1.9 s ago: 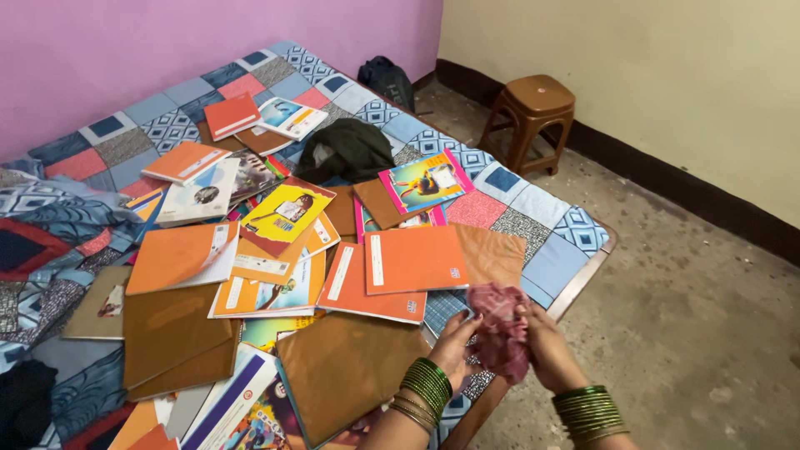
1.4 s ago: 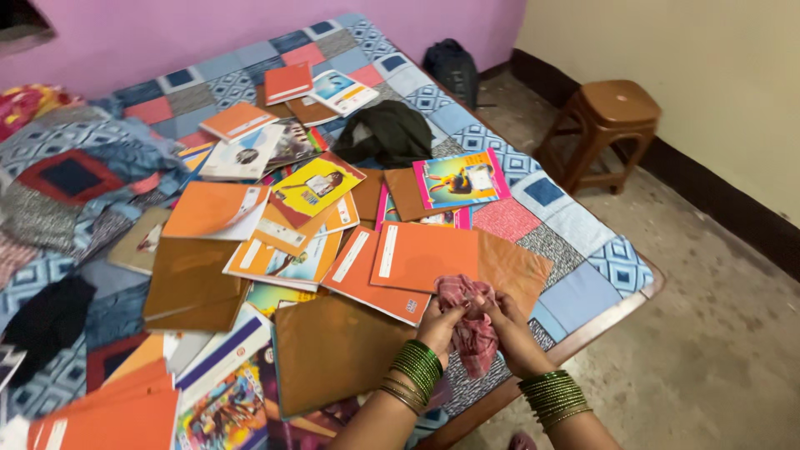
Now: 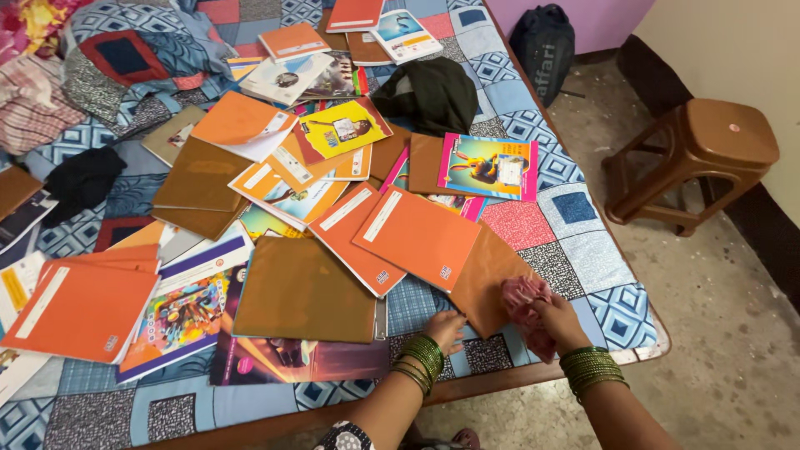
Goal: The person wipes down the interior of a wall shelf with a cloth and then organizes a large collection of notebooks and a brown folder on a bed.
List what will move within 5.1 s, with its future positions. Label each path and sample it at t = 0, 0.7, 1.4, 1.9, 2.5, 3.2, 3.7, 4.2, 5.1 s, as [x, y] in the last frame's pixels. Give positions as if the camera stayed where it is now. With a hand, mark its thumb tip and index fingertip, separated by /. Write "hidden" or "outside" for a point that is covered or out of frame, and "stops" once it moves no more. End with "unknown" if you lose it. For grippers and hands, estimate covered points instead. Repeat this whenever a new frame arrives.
pink checked cloth: [529, 312] [516, 298] [562, 299] [570, 326] [557, 270] [521, 253] [468, 319] [417, 414] [361, 331]
orange-brown covered notebook: [491, 283] [488, 283] [502, 298] [505, 321] [493, 265] [473, 255] [467, 222] stops
left hand: [465, 316]/[461, 314] [468, 310]/[463, 311] [499, 328]/[489, 318] [506, 365]/[488, 347] [507, 312]/[483, 298] [497, 318]/[464, 318] [457, 327]/[436, 327] [407, 424]/[383, 403] [339, 398]/[320, 398]
right hand: [534, 301]/[528, 295] [521, 284]/[521, 276] [560, 279]/[547, 285] [572, 305]/[559, 304] [559, 251]/[546, 254] [521, 237]/[508, 234] [466, 307]/[449, 302] [413, 412]/[392, 394] [363, 327]/[353, 320]

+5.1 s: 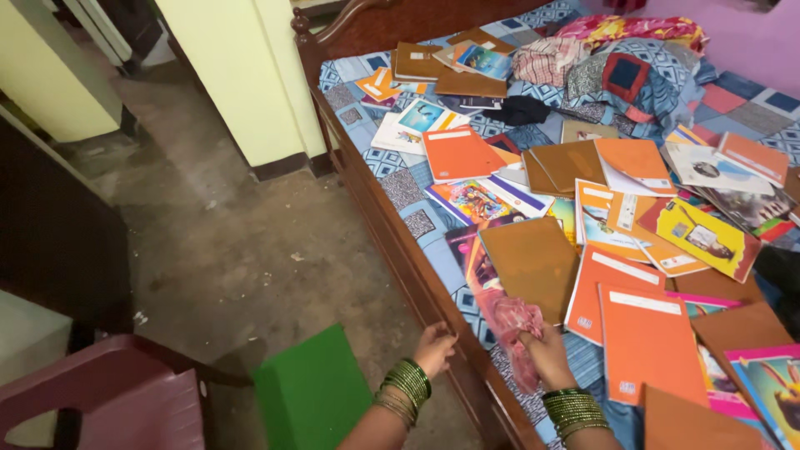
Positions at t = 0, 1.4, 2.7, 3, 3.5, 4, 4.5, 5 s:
pink checked cloth: [516, 333] [514, 292] [488, 281] [482, 275] [522, 283] [525, 292] [538, 251] [446, 247]
purple car-print clipboard: [478, 271] [485, 275] [421, 257] [435, 258] [485, 250] [501, 253] [492, 252] [493, 246]
left hand: [455, 336]/[447, 324] [488, 314]/[488, 316] [367, 270]/[371, 265] [380, 262]/[383, 260] [409, 251]/[406, 256] [442, 271]/[436, 259] [430, 270]/[421, 259] [433, 268]/[416, 254]
right hand: [521, 332]/[521, 322] [513, 314]/[526, 288] [493, 261]/[493, 265] [480, 259]/[479, 258] [525, 276]/[524, 270] [538, 283]/[531, 278] [529, 253]/[535, 250] [441, 271]/[446, 251]

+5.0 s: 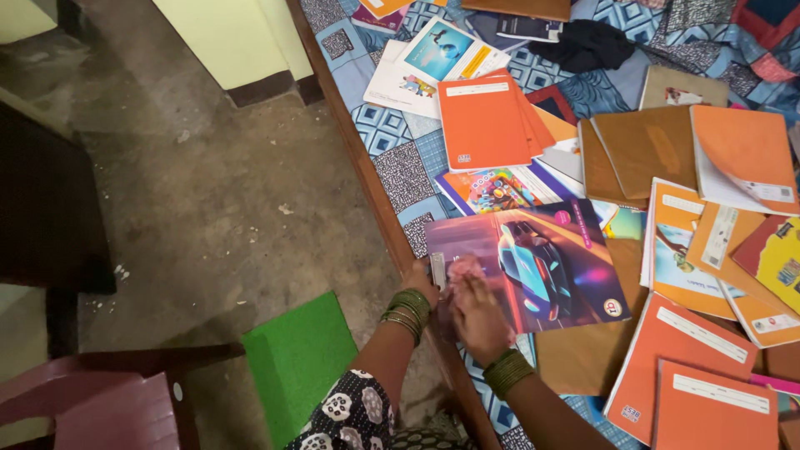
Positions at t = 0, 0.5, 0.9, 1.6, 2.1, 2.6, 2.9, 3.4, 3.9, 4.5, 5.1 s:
pink checked cloth: [464, 273] [497, 254] [592, 243] [437, 227] [545, 209] [604, 232] [452, 266] [507, 277] [591, 278] [604, 290] [611, 296]
left hand: [444, 287]/[425, 262] [433, 287]/[422, 260] [433, 283]/[423, 257] [434, 284]/[422, 259] [428, 288]/[420, 261] [433, 284]/[422, 259] [440, 284]/[421, 260] [433, 285]/[422, 262] [432, 282]/[421, 260] [448, 278]/[424, 269] [455, 255]/[438, 259]
right hand: [455, 308]/[464, 278] [487, 290]/[493, 259] [573, 274]/[577, 248] [438, 257]/[435, 236] [527, 241]/[537, 211] [591, 244]/[590, 237] [452, 306]/[451, 275] [499, 307]/[505, 285] [576, 306]/[587, 284] [589, 302]/[607, 278] [599, 310]/[616, 276]

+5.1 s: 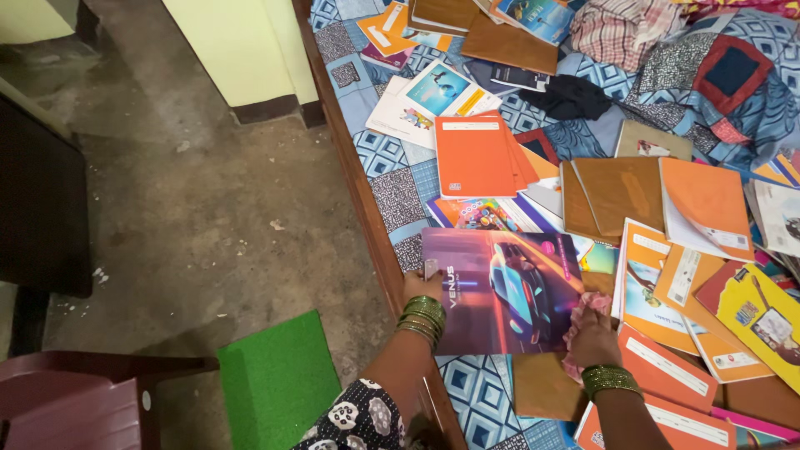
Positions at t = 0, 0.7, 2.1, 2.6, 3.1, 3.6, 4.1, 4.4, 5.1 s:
pink checked cloth: [585, 323] [587, 324] [564, 370] [536, 368] [575, 395] [493, 326] [422, 294] [475, 284] [538, 269]
purple car-print clipboard: [505, 292] [506, 236] [514, 301] [514, 296] [499, 295] stops
left hand: [442, 273]/[425, 277] [442, 218]/[432, 203] [428, 319]/[450, 300] [427, 302]/[426, 288] [419, 300]/[413, 287] [410, 300]/[409, 285] [412, 305]/[403, 279] [416, 311]/[405, 283] [418, 313]/[406, 281]
right hand: [574, 336]/[590, 304] [589, 313]/[583, 307] [582, 336]/[571, 331] [559, 338]/[549, 331] [589, 375]/[577, 373] [480, 330]/[491, 306] [424, 332]/[422, 302] [464, 326]/[469, 300] [530, 298]/[526, 284]

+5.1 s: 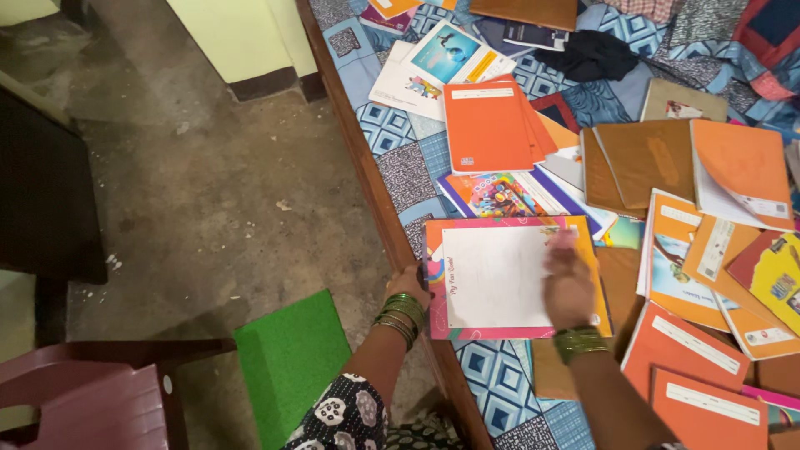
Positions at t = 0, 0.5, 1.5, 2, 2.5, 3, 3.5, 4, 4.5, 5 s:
pink checked cloth: [560, 245] [435, 248] [607, 241] [443, 274] [517, 278] [587, 282] [605, 292] [616, 308] [605, 305] hidden
purple car-print clipboard: [516, 278] [520, 277] [516, 279] [519, 278] [519, 278] [516, 275] [527, 275] [528, 261] [433, 214] [306, 228]
left hand: [433, 296]/[419, 263] [429, 289]/[416, 265] [434, 297]/[417, 264] [434, 291]/[419, 262] [435, 297]/[422, 266] [433, 292]/[423, 273] [456, 275]/[438, 276] [464, 249]/[450, 251] [365, 219]/[351, 212] [220, 244]/[205, 235]
right hand: [551, 276]/[547, 262] [436, 279]/[428, 256] [587, 264]/[588, 253] [446, 312]/[439, 284] [508, 319]/[506, 290] [566, 316]/[572, 287] [581, 308]/[591, 289] [591, 309]/[607, 288] [529, 256]/[548, 234] [385, 209]/[393, 164]

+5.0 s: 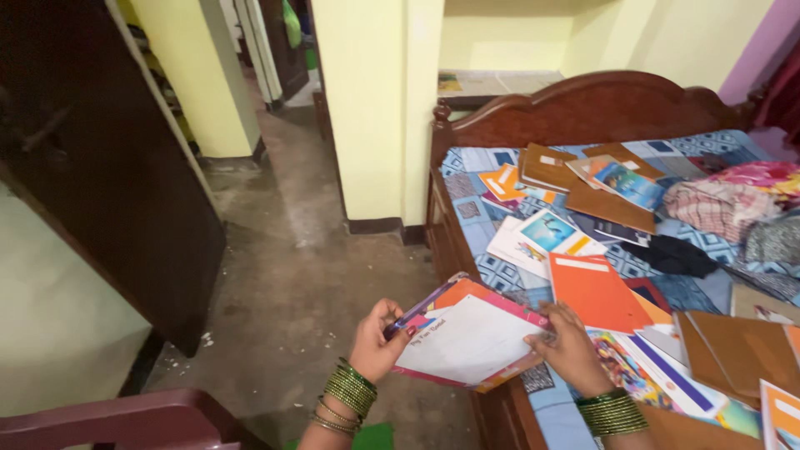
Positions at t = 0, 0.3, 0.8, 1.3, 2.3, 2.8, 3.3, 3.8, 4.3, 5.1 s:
purple car-print clipboard: [469, 335] [441, 314] [499, 256] [523, 230] [431, 204] [441, 188] [494, 146] [509, 142] [520, 103] [501, 38]
left hand: [408, 330]/[400, 320] [373, 313]/[365, 302] [362, 268]/[405, 279] [451, 250]/[450, 233] [359, 203]/[361, 191] [363, 184]/[369, 186] [408, 142]/[413, 151] [427, 135]/[433, 143] [425, 126]/[430, 128] [461, 90]/[463, 81]
right hand: [529, 337]/[540, 303] [504, 318]/[512, 298] [542, 269]/[538, 259] [571, 273]/[565, 251] [489, 179]/[484, 183] [497, 171]/[494, 176] [547, 156]/[541, 155] [549, 144]/[544, 144] [559, 84]/[562, 87] [511, 50]/[516, 56]

